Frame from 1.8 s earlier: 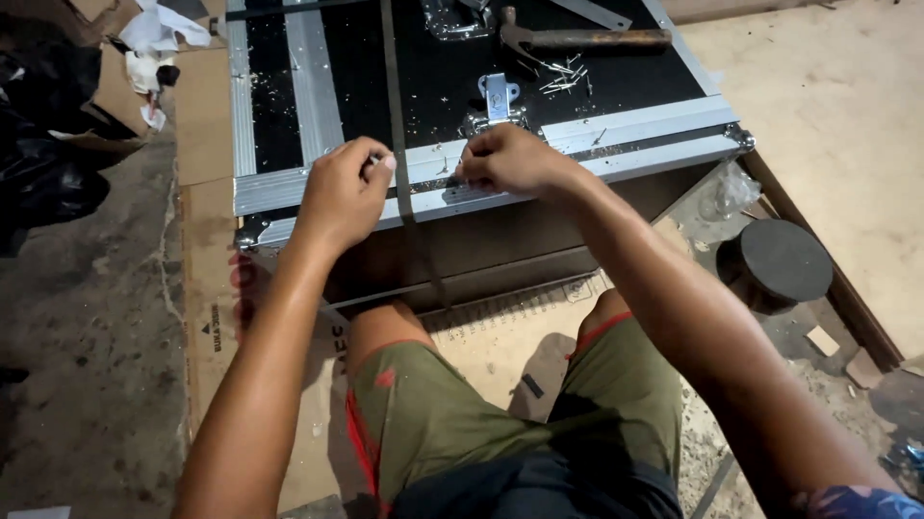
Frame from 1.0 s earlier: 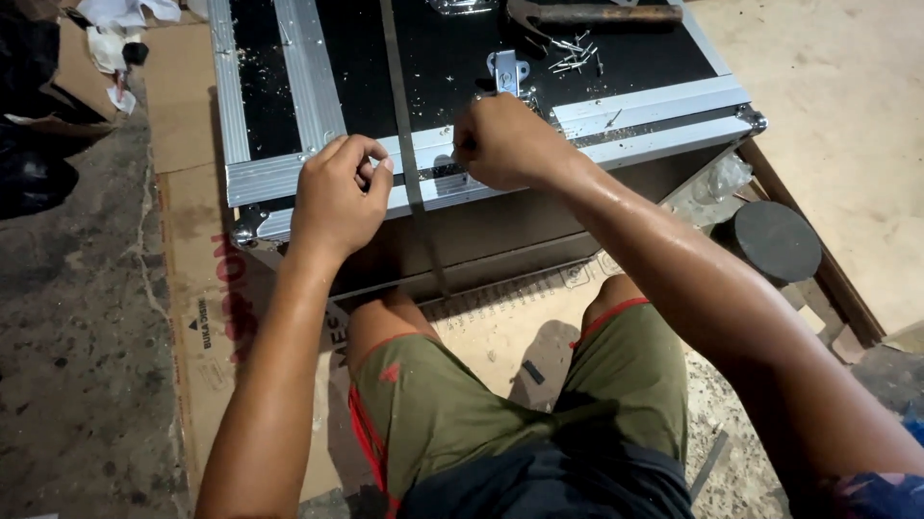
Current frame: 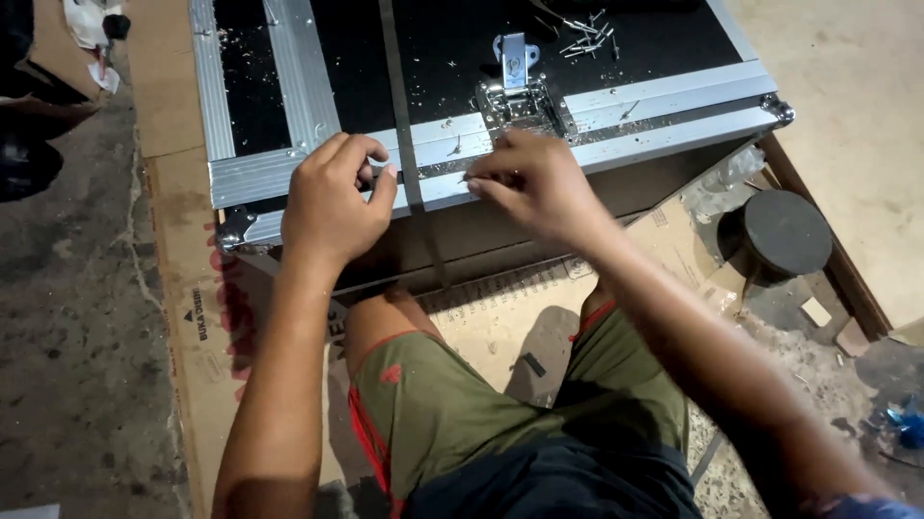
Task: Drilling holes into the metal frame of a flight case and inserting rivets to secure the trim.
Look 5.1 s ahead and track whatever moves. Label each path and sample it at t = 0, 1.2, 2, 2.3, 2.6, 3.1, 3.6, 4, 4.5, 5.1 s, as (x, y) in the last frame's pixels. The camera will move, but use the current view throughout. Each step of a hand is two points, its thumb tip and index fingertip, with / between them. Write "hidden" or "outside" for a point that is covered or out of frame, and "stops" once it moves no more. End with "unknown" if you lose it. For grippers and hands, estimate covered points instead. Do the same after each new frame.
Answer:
silver blind rivet: hidden hidden hidden (648, 134) (641, 138) hidden hidden hidden (635, 148) (635, 148)
left hand: (389, 167)/(384, 163) (389, 174)/(387, 171) (381, 179)/(382, 178) (376, 179)/(378, 177) (379, 181)/(381, 181) stops
right hand: (476, 185)/(472, 185) (542, 170)/(554, 146) (643, 83)/(636, 70) (659, 135)/(646, 138) (652, 136)/(642, 138) (596, 55)/(587, 50) (620, 49)/(615, 53) (659, 179)/(660, 184) (639, 186)/(634, 187) (657, 160)/(652, 168)

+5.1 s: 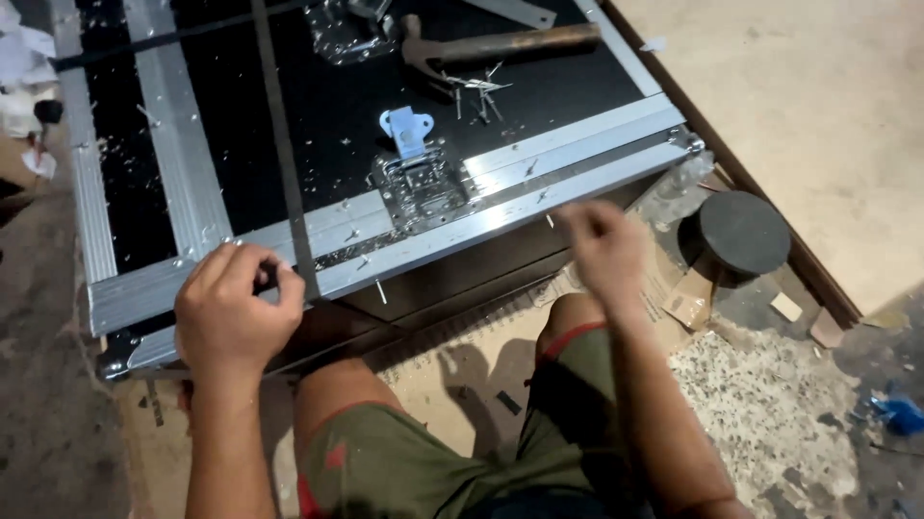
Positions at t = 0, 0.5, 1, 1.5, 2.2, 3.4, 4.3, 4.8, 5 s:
bunch of silver rivets: (479, 91) (479, 91) (479, 91) (479, 91) (479, 91) (472, 87) (459, 194) (450, 272) (424, 310)
left hand: (274, 271)/(277, 273) (274, 272)/(277, 276) (272, 271)/(277, 274) (387, 364)/(415, 352) (431, 376)/(434, 404) (345, 355)/(338, 375) (421, 206)/(433, 203) (415, 240)/(405, 245) (404, 267)/(420, 264)
right hand: (563, 207)/(562, 213) (506, 112)/(506, 110) (539, 133)/(541, 146) (427, 394)/(434, 385) (524, 62)/(511, 35) (447, 82)/(456, 75) (455, 173)/(433, 168) (489, 160)/(496, 148) (487, 181)/(483, 173)

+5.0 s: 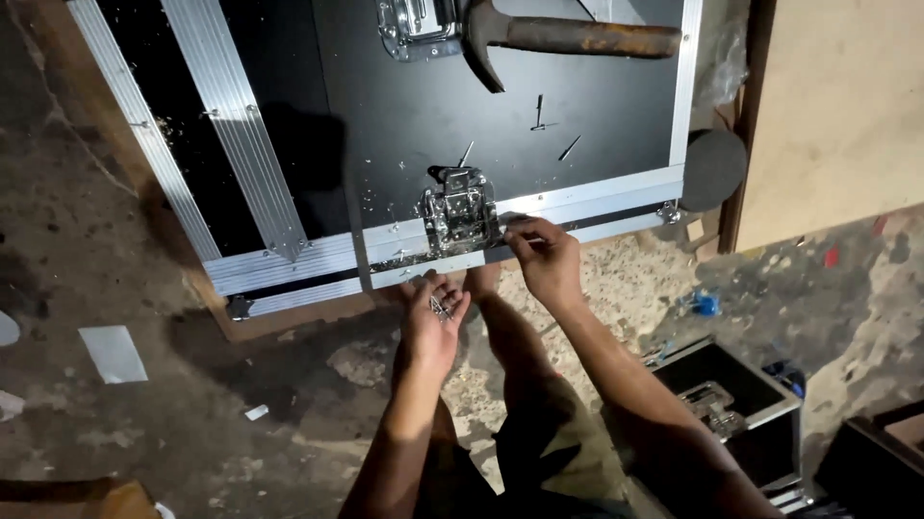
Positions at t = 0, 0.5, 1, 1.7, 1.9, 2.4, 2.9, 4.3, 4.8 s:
bunch of silver rivets: (439, 307) (419, 311) (429, 310) (419, 307) (410, 310) (397, 326) (397, 331) (427, 307) (422, 311)
left hand: (431, 276)/(442, 279) (410, 284)/(426, 282) (415, 285)/(432, 284) (403, 285)/(407, 294) (394, 289)/(404, 295) (378, 307)/(394, 309) (377, 312)/(392, 315) (413, 291)/(423, 293) (405, 296)/(419, 295)
right hand: (506, 234)/(505, 228) (502, 241)/(498, 237) (449, 314)/(450, 312) (445, 286)/(445, 295) (448, 272)/(452, 262) (443, 254)/(445, 250) (431, 251)/(430, 253) (465, 317)/(462, 316) (467, 259)/(467, 260)

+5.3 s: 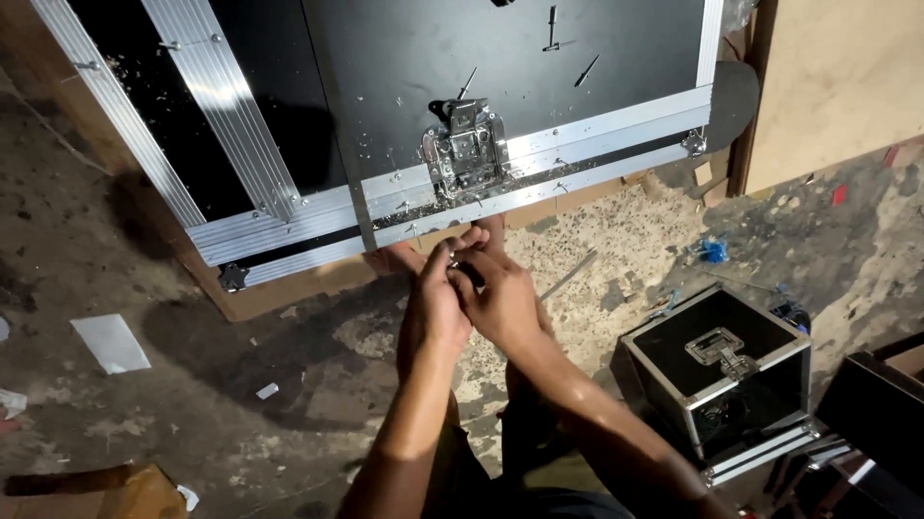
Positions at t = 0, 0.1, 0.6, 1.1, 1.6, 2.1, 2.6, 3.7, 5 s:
bunch of silver rivets: (453, 261) (455, 259) (438, 264) (432, 275) (431, 277) (459, 268) (439, 259) hidden (476, 147)
silver blind rivet: (552, 24) (552, 24) (552, 24) (552, 24) (552, 24) (552, 24) (552, 24) (552, 24) (539, 8)
left hand: (446, 242)/(462, 245) (447, 245)/(463, 247) (424, 249)/(436, 250) (417, 259)/(430, 257) (415, 261)/(431, 256) (455, 255)/(467, 264) (431, 248)/(441, 251) (449, 72)/(437, 77) (459, 109)/(474, 111)
right hand: (449, 273)/(450, 257) (454, 269)/(453, 259) (456, 266)/(462, 265) (450, 216)/(453, 218) (458, 212)/(461, 216) (461, 283)/(463, 279) (516, 207)/(517, 203) (590, 75)/(595, 67) (537, 38)/(538, 30)

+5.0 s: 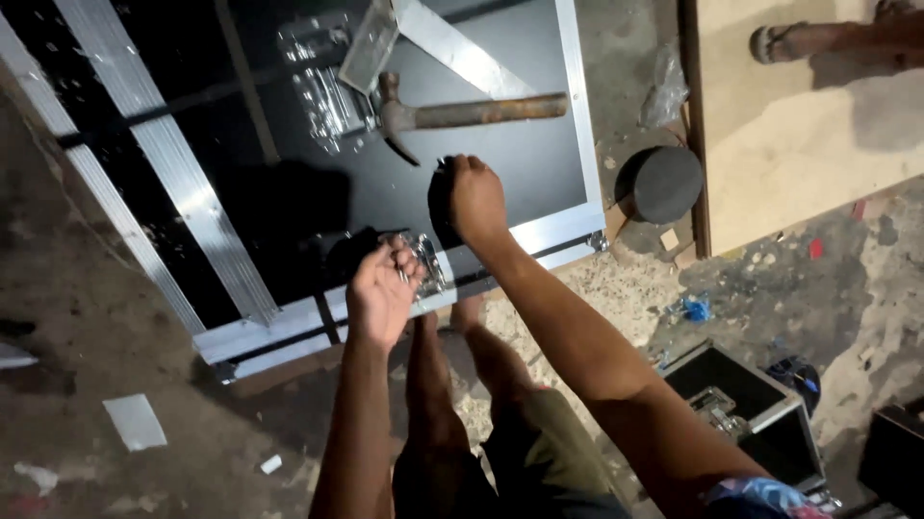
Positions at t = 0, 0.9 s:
left hand: (385, 245)/(398, 245) (608, 251)/(615, 277)
right hand: (455, 180)/(456, 174) outside

